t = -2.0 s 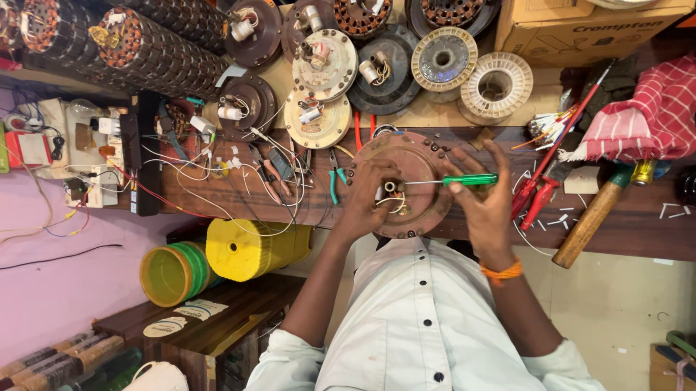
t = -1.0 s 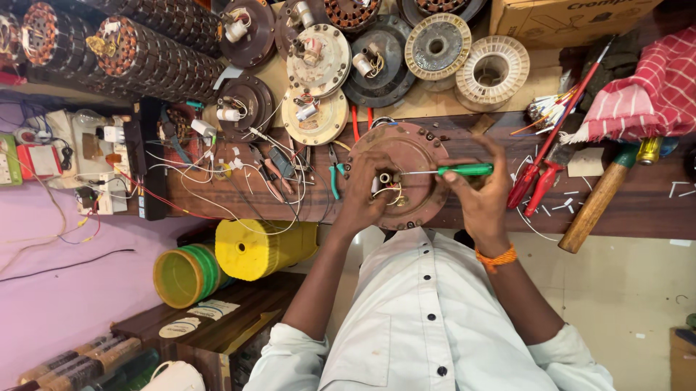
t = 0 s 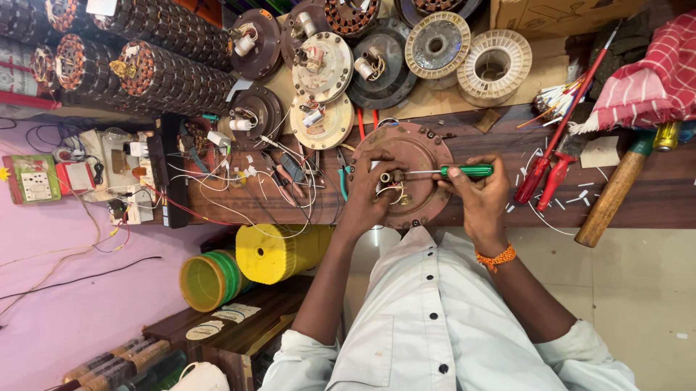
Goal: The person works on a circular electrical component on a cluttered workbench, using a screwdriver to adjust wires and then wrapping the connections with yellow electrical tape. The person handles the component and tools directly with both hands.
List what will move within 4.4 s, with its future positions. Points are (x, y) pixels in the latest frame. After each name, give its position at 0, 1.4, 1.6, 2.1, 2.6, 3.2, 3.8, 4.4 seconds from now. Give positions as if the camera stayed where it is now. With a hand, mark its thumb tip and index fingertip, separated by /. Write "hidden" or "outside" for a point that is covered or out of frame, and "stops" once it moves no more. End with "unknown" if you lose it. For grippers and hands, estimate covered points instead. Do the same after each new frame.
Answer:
green-handled screwdriver: (455, 172) (473, 141) (470, 141) (465, 144) (472, 145) (462, 160) (499, 171) hidden
round reddish-brown fan motor: (400, 176) (407, 163) (408, 162) (410, 162) (403, 169) (401, 174) (391, 179) (394, 175)
left hand: (397, 196)/(403, 167) (410, 172)/(392, 125) (415, 172)/(395, 127) (421, 176)/(397, 130) (412, 183)/(392, 131) (407, 189)/(388, 140) (391, 206)/(382, 179) (402, 200)/(399, 189)
right hand: (453, 168)/(470, 162) (471, 139)/(485, 113) (469, 143)/(487, 111) (461, 154)/(486, 113) (468, 139)/(489, 124) (460, 164)/(487, 131) (506, 171)/(524, 157) (454, 196)/(455, 184)

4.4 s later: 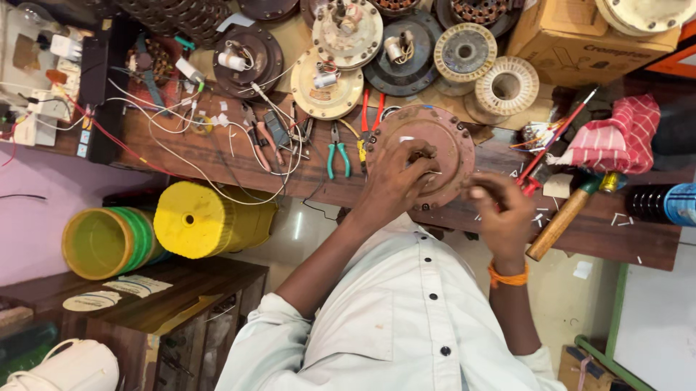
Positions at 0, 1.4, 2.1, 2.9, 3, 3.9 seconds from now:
yellow electrical tape roll: (201, 124) (201, 124) (195, 122) (298, 119) (351, 141) (434, 194)
left hand: (429, 180)/(434, 169) (352, 162)/(341, 154) (188, 125)/(178, 109) (277, 133)/(283, 121) (324, 160)/(337, 146) (415, 201)/(416, 185)
right hand: (474, 189)/(477, 177) (475, 153)/(476, 155) (517, 193)/(509, 191) (492, 185)/(486, 189) (446, 190)/(441, 184) (426, 226)/(438, 190)

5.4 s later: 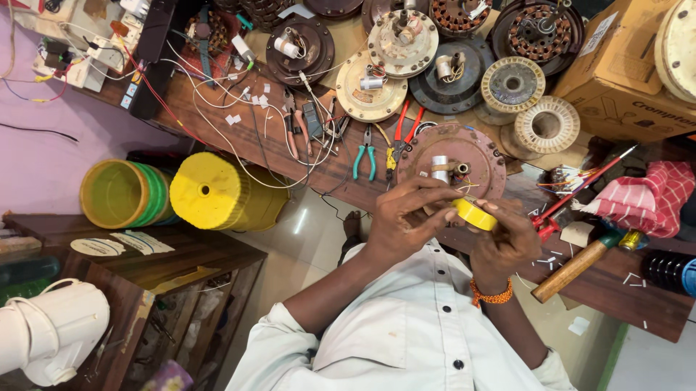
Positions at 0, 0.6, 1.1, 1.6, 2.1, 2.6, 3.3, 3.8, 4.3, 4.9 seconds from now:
yellow electrical tape roll: (475, 214) (476, 210) (480, 209) (473, 215) (479, 207) (469, 210) (464, 209) (450, 208) stops
left hand: (452, 212)/(457, 190) (454, 206)/(458, 185) (456, 212)/(454, 198) (450, 221)/(451, 205) (452, 210)/(453, 195) (449, 215)/(445, 205) (444, 215)/(441, 200) (435, 207)/(430, 197) (435, 198)/(433, 182) (434, 194)/(433, 183)
right hand: (478, 213)/(492, 205) (482, 208)/(494, 202) (473, 209)/(494, 202) (486, 211)/(490, 209) (478, 202)/(494, 202) (479, 207)/(485, 208) (468, 206)/(484, 210) (434, 224)/(457, 204) (447, 223)/(457, 211) (436, 220)/(451, 213)

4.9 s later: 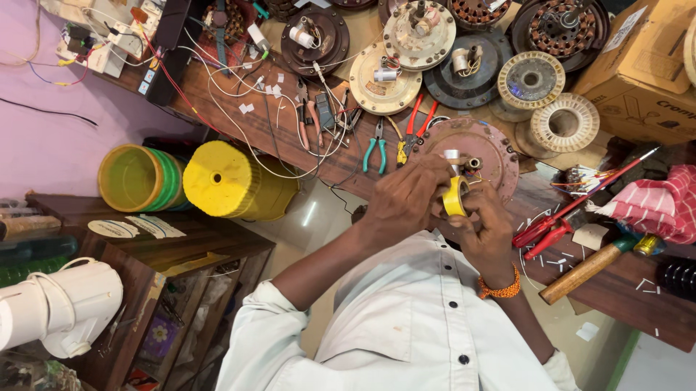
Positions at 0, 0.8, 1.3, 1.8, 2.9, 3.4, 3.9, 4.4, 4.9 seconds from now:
yellow electrical tape roll: (455, 198) (442, 199) (588, 193) (516, 180) (513, 188) (528, 173) (537, 195) (516, 200) (535, 181)
left hand: (443, 187)/(443, 176) (433, 196)/(433, 175) (394, 151)/(401, 148) (457, 181)/(454, 171) (476, 181)/(479, 172) (481, 188)/(484, 174) (475, 186)/(480, 176) (475, 187)/(483, 175) (476, 186)/(487, 170)
right hand: (444, 214)/(459, 207) (434, 214)/(447, 207) (579, 209)/(571, 197) (490, 188)/(505, 187) (488, 189)/(513, 183) (498, 177)/(520, 180) (497, 196)/(520, 191) (490, 191)/(508, 194) (500, 183)/(519, 177)

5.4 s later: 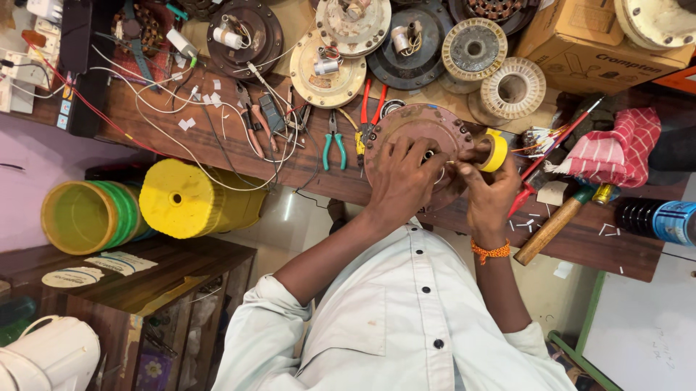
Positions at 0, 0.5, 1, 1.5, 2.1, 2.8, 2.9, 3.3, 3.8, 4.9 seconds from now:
yellow electrical tape roll: (493, 151) (485, 148) (490, 153) (498, 163) (495, 160) (484, 161) (485, 158) (488, 154) (480, 154) (447, 164)
right hand: (462, 162)/(479, 145) (458, 160)/(472, 146) (472, 163)/(479, 145) (470, 169)/(481, 157) (460, 168)/(474, 157) (451, 171)/(467, 153) (454, 168)/(468, 151) (460, 164)/(471, 148) (476, 164)/(478, 160) (453, 181)/(452, 165)

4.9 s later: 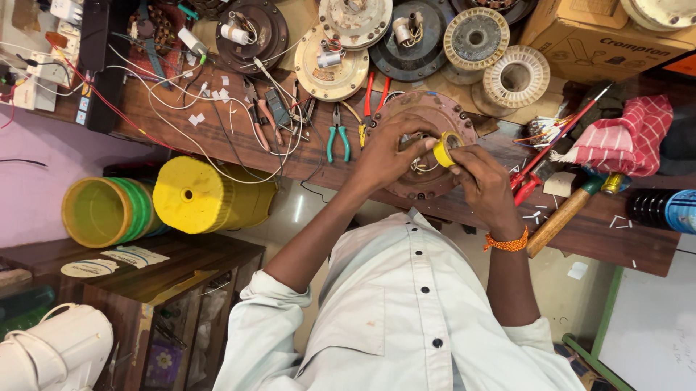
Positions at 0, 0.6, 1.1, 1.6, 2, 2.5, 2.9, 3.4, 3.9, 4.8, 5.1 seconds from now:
yellow electrical tape roll: (447, 150) (481, 149) (453, 185) (517, 158) (476, 117) (475, 118) (496, 122) (460, 136) (455, 145) (458, 150) (456, 151)
left hand: (435, 147)/(436, 132) (447, 163)/(450, 142) (445, 179)/(446, 168) (414, 157)/(405, 138) (442, 144)/(435, 128) (437, 151)/(445, 134) (433, 151)/(443, 139) (445, 150)/(440, 93) (445, 146)/(444, 130) stops
right hand: (454, 167)/(452, 151) (489, 163)/(484, 153) (448, 197)/(453, 180) (515, 170)/(501, 169) (459, 129)/(466, 122) (450, 131)/(467, 126) (503, 125)/(489, 132) (463, 144)/(467, 142) (457, 151)/(465, 146) (463, 152)/(465, 149) (460, 153)/(464, 151)

